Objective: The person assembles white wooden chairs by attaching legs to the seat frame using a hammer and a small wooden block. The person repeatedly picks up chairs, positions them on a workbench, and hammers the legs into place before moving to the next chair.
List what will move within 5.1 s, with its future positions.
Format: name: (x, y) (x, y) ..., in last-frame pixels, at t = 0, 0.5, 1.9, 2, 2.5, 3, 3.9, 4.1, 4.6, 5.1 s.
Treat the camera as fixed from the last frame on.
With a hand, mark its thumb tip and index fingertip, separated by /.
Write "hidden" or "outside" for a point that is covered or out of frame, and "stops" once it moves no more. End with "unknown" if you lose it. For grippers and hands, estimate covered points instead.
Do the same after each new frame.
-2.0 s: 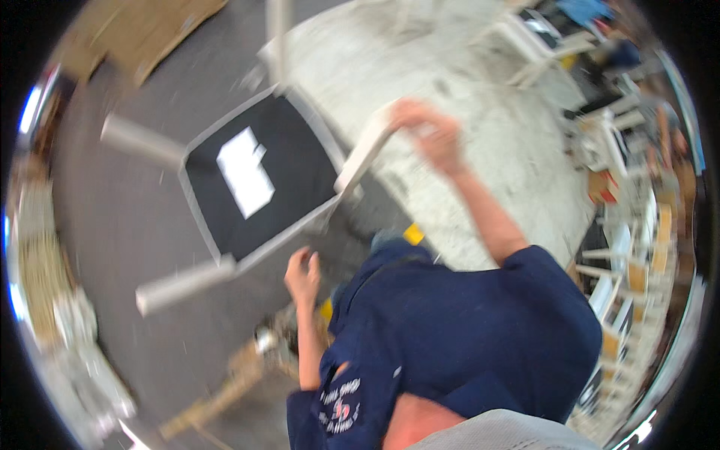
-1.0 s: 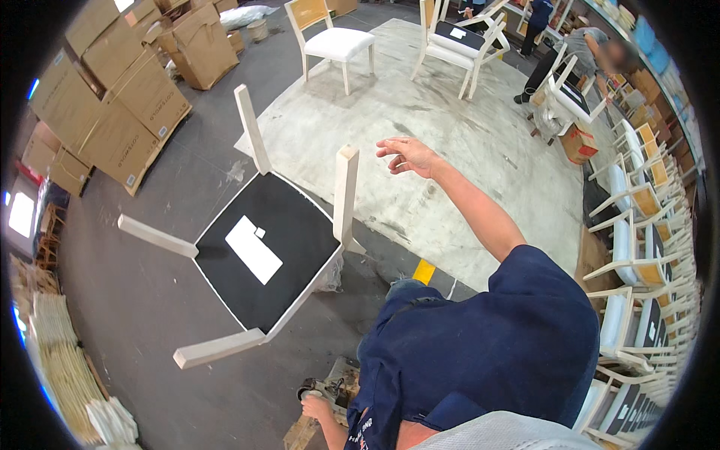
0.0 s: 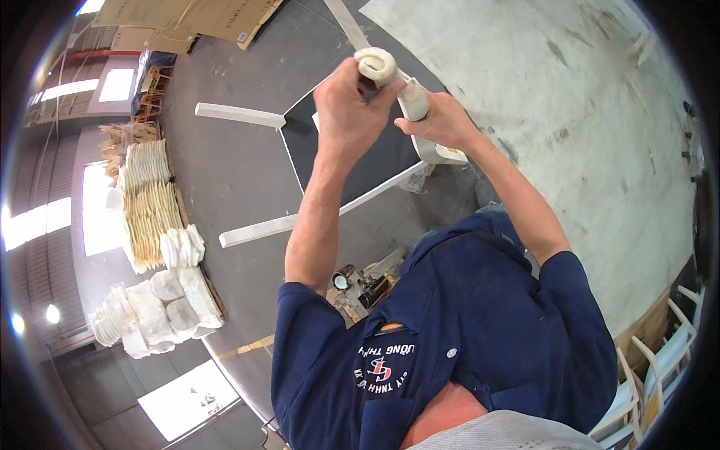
rolled white cloth applicator: (379, 67) (391, 61) (370, 95) (379, 96) (216, 248) (215, 235) (193, 245) (166, 219) (195, 102) (187, 105)
left hand: (403, 84)/(386, 73) (417, 75)/(401, 62) (344, 96)/(358, 82) (355, 120)/(372, 101) (230, 232)/(224, 240) (221, 233)/(219, 241) (200, 238)/(199, 247) (168, 194)/(170, 204) (191, 99)/(189, 105) (196, 97)/(191, 104)
right hand: (401, 125)/(411, 107) (402, 126)/(413, 110) (401, 125)/(409, 110) (401, 126)/(409, 110) (428, 112)/(428, 100) (436, 109)/(436, 99) (447, 113)/(447, 104) (444, 117)/(445, 105) (451, 129)/(450, 114) (445, 132)/(444, 115)

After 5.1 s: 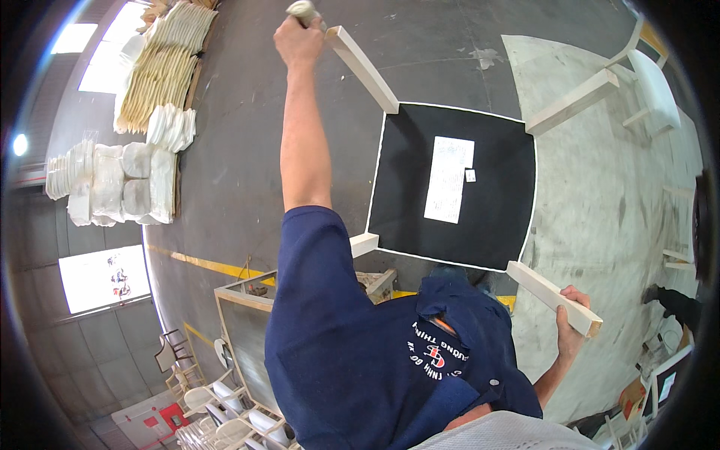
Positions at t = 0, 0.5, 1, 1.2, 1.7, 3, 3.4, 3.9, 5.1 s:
rolled white cloth applicator: (306, 15) (539, 17) (625, 74) (623, 60) (515, 183) (348, 307) stops
metal-handled hammer: hidden hidden hidden hidden hidden hidden hidden (387, 359) (587, 133)
left hand: (329, 15)/(312, 18) (541, 34)/(527, 19) (617, 69)/(612, 63) (615, 72)/(604, 56) (516, 188)/(515, 174) (356, 307)/(353, 302) (381, 341)/(380, 340) (387, 349)/(389, 350) (633, 147)/(622, 132)
right hand: (559, 310)/(569, 299) (555, 312)/(565, 299) (551, 307)/(563, 297) (552, 306)/(563, 297) (597, 265)/(593, 231) (580, 272)/(582, 259) (562, 318)/(568, 307) (582, 293)/(584, 285) (587, 100)/(570, 79)

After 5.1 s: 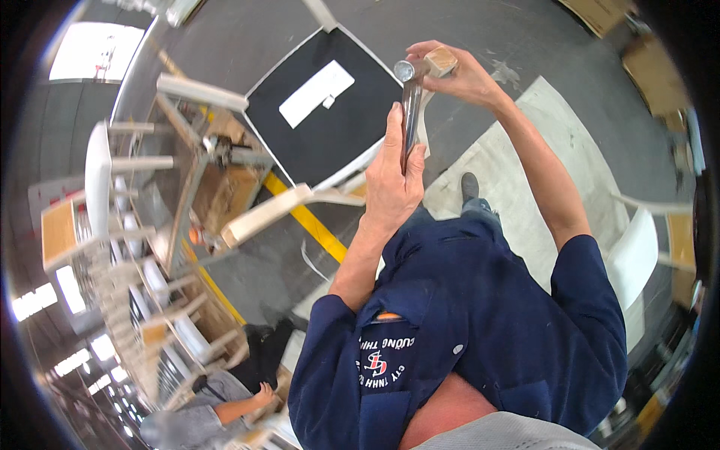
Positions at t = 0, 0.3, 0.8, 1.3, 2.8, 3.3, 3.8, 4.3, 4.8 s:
metal-handled hammer: (411, 118) (418, 115) (412, 102) (417, 89) (428, 47) (415, 63) (388, 76) (377, 86) (367, 121)
left hand: (419, 147)/(390, 108) (434, 143)/(398, 100) (423, 136)/(399, 83) (412, 127)/(437, 71) (421, 66)/(453, 19) (417, 67)/(425, 19) (413, 56)/(409, 30) (393, 72)/(392, 33) (385, 116)/(369, 58)
right hand: (420, 81)/(416, 53) (419, 82)/(420, 71) (418, 79)/(421, 67) (408, 80)/(407, 63) (410, 85)/(411, 69) (416, 86)/(416, 68) (421, 87)/(419, 71) (422, 85)/(420, 72) (448, 78)/(425, 47)

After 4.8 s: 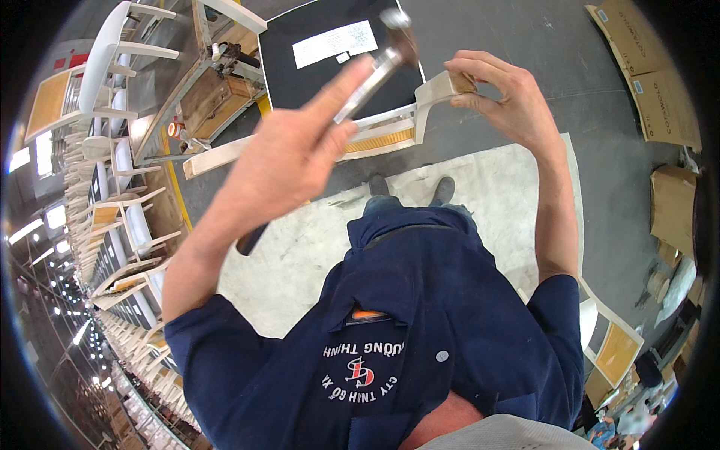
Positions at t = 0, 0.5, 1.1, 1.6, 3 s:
metal-handled hammer: (328, 124) (366, 107) (362, 113) (359, 126) (354, 118)
left hand: (350, 124)/(363, 57) (390, 104)/(413, 46) (399, 98)/(432, 52) (390, 111)/(411, 54) (404, 95)/(424, 54)
right hand: (454, 101)/(447, 61) (437, 98)/(452, 65) (438, 101)/(452, 76) (439, 100)/(454, 78) (452, 104)/(455, 72)

